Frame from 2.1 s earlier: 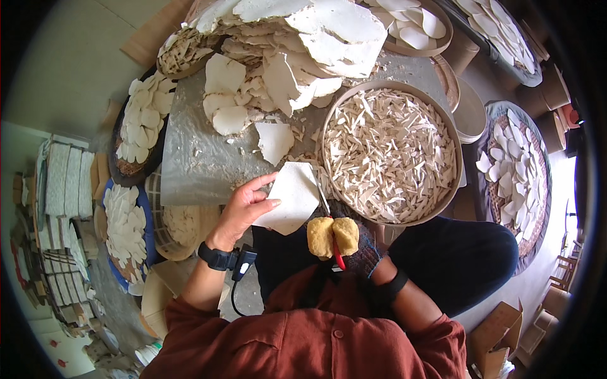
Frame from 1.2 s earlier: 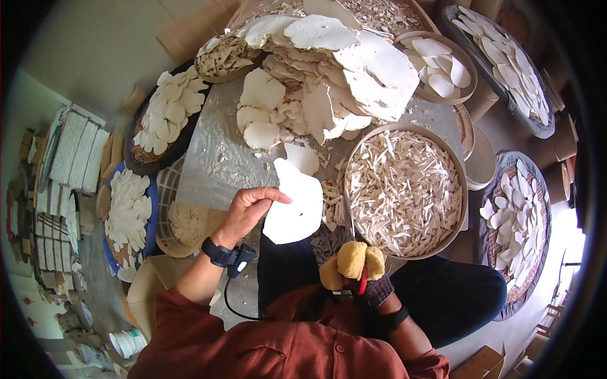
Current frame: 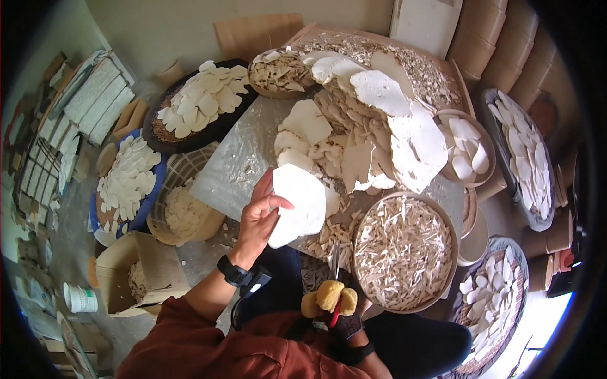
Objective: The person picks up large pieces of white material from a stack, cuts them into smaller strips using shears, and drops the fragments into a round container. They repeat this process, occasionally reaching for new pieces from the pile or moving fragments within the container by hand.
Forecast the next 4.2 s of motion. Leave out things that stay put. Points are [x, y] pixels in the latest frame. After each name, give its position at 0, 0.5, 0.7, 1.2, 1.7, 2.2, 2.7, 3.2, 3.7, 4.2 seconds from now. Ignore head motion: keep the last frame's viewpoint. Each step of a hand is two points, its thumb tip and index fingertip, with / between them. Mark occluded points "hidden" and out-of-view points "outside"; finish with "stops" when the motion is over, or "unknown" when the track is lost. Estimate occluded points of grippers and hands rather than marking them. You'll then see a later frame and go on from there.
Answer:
shears with yellow padded handles: [333, 287] [333, 288] [338, 288] [342, 286] [332, 292] [304, 299] [320, 301] [331, 282] [328, 280] [335, 277]
large angular white slice: [299, 203] [308, 207] [316, 220] [314, 234] [304, 235] hidden hidden hidden hidden hidden
small pointed white slice: [331, 201] [331, 201] [331, 201] [331, 201] [331, 201] [331, 201] [315, 200] [329, 240] [329, 232] [331, 240]
left hand: [286, 211]/[292, 205] [295, 215]/[303, 194] [306, 223]/[304, 197] [305, 235]/[309, 221] [287, 241]/[293, 227] [247, 189]/[253, 186] [303, 202]/[300, 198] [320, 247]/[305, 217] [321, 235]/[316, 208] [322, 241]/[327, 215]
right hand: [312, 315]/[320, 293] [320, 307]/[321, 292] [330, 297]/[327, 283] [358, 296]/[335, 285] [323, 305]/[326, 292] [300, 314]/[301, 298] [316, 306]/[316, 295] [317, 295]/[316, 281] [308, 297]/[309, 280] [321, 291]/[317, 276]

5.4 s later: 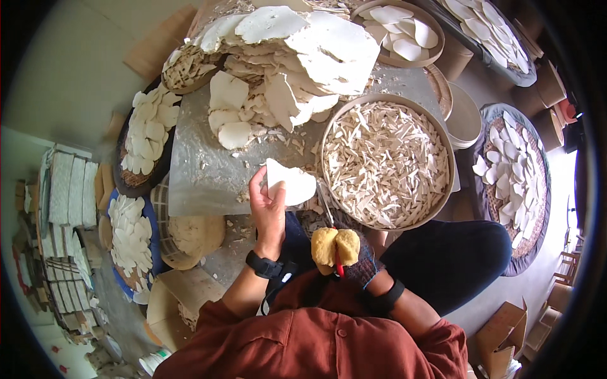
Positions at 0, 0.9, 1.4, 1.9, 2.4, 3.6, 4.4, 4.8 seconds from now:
shears with yellow padded handles: [334, 235] [326, 238] [321, 246] [326, 238] hidden [324, 249] [339, 229] [348, 236]
small pointed white slice: [289, 184] [294, 191] [273, 176] [271, 169] hidden hidden hidden hidden
notched white slice: [281, 100] [281, 100] [281, 100] [281, 100] [281, 100] [281, 102] [306, 208] [312, 180]
left hand: [284, 184]/[267, 168] [294, 192]/[289, 171] [270, 193]/[280, 189] [255, 178]/[261, 160] [490, 352]/[510, 349] [287, 112]/[270, 85] [295, 211]/[301, 187] [312, 188]/[293, 163]
right hand: [328, 250]/[319, 241] [319, 257]/[312, 243] [327, 257]/[310, 249] [329, 243]/[315, 260] [328, 257]/[311, 266] [336, 245]/[319, 244] [346, 239]/[331, 229] [378, 221]/[351, 219]

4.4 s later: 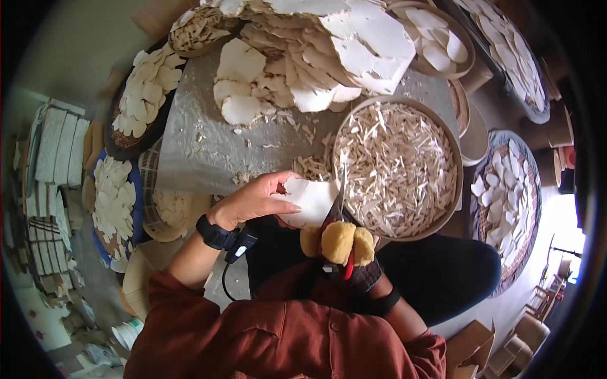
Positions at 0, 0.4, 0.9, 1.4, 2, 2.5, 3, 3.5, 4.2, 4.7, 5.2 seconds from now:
shears with yellow padded handles: [339, 228] [341, 233] [354, 242] [345, 240] [341, 245] [337, 247] [344, 256] [368, 240] [360, 247] [351, 245] [354, 243]
notched white slice: [309, 202] [319, 172] [326, 173] [323, 188] [315, 176] [297, 167] [319, 173] [330, 163] [332, 197] [328, 185] [333, 184]
left hand: [299, 206]/[307, 179] [319, 182]/[303, 151] [329, 184]/[315, 150] [325, 197]/[316, 161] [309, 180]/[305, 155] [278, 174]/[293, 177] [299, 179]/[316, 184] [328, 176]/[330, 157] [324, 197]/[322, 168] [334, 196]/[318, 164] [331, 205]/[316, 165]
right hand: [344, 239]/[330, 226] [374, 222]/[347, 216] [373, 247]/[360, 228] [340, 242]/[336, 226] [332, 262]/[330, 243] [342, 257]/[330, 245] [336, 274]/[330, 259] [377, 249]/[356, 238] [358, 255]/[349, 240] [335, 258]/[338, 237] [369, 235]/[361, 216]

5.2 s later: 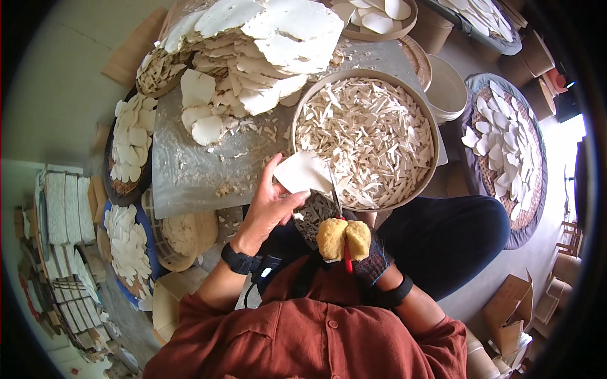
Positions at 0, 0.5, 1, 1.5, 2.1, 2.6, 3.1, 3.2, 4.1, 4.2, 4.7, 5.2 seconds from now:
shears with yellow padded handles: [341, 226] [327, 227] [320, 224] [309, 229] [304, 231] [300, 233] [316, 229] [315, 228] [316, 218] [314, 221] [321, 218] [316, 221]
notched white slice: [303, 173] [290, 180] [285, 185] [265, 210] hidden hidden hidden hidden hidden hidden hidden hidden
oval white slice: [208, 130] [208, 130] [208, 130] [208, 130] [208, 130] [204, 133] [217, 152] [222, 162] [246, 185] [264, 193] [286, 191] [276, 186]
round white slice with brown rim: hidden hidden hidden hidden hidden hidden [199, 139] [205, 145] [214, 152] stops
left hand: [301, 193]/[282, 160] [282, 180]/[274, 162] [279, 187]/[275, 168] [267, 203]/[290, 177] [272, 103]/[275, 95] [201, 129]/[189, 124] [202, 155]/[203, 148] [206, 160]/[206, 151] [242, 180]/[244, 166] [262, 185]/[263, 166] [282, 196]/[270, 176] [277, 190]/[267, 172]
right hand: [355, 214]/[342, 197] [315, 240]/[313, 224] [310, 241]/[306, 226] [304, 245]/[298, 242] [306, 232]/[296, 243] [316, 240]/[309, 242] [325, 232]/[318, 230] [322, 229]/[315, 225] [330, 225]/[308, 219] [321, 234]/[305, 223] [341, 207]/[316, 200] [313, 233]/[309, 217]

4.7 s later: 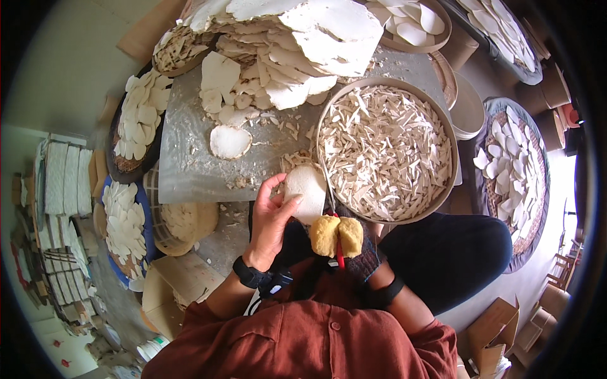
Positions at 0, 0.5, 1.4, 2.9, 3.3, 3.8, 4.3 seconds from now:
oval white slice: [305, 193] [295, 187] [287, 190] [301, 195] [295, 182] [299, 198] [280, 177]
left hand: [299, 197]/[288, 174] [294, 190]/[285, 169] [288, 190]/[293, 169] [296, 192]/[295, 164] [295, 186]/[296, 167] [296, 195]/[301, 175] [277, 176]/[276, 152]
right hand: [357, 215]/[330, 204] [323, 236]/[320, 219] [339, 227]/[318, 223] [330, 239]/[318, 223] [334, 237]/[319, 226] [334, 231]/[322, 218] [325, 255]/[323, 229]

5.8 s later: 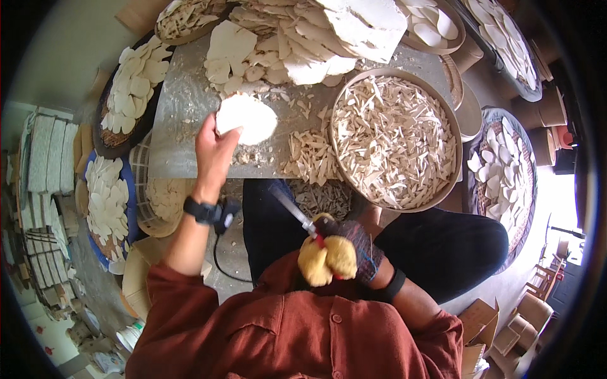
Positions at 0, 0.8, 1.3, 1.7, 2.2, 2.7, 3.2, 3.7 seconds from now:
shears with yellow padded handles: [318, 243] [335, 208] [339, 208] [336, 206] [338, 207] [339, 201] [326, 195] [331, 191]
round white slice with brown rim: [247, 118] [298, 141] [309, 142] [309, 153] [314, 166] [314, 164] [310, 148] [296, 151]
left hand: [241, 128]/[231, 109] [303, 153]/[271, 122] [313, 154]/[286, 120] [313, 164]/[289, 130] [317, 178]/[298, 141] [308, 167]/[296, 128] [296, 150]/[292, 125] [294, 156]/[288, 130]
right hand: [321, 244]/[312, 229] [321, 229]/[315, 212] [336, 222]/[324, 210] [328, 224]/[319, 208] [327, 224]/[324, 207] [335, 219]/[326, 205] [315, 221]/[307, 206] [315, 218]/[309, 202]

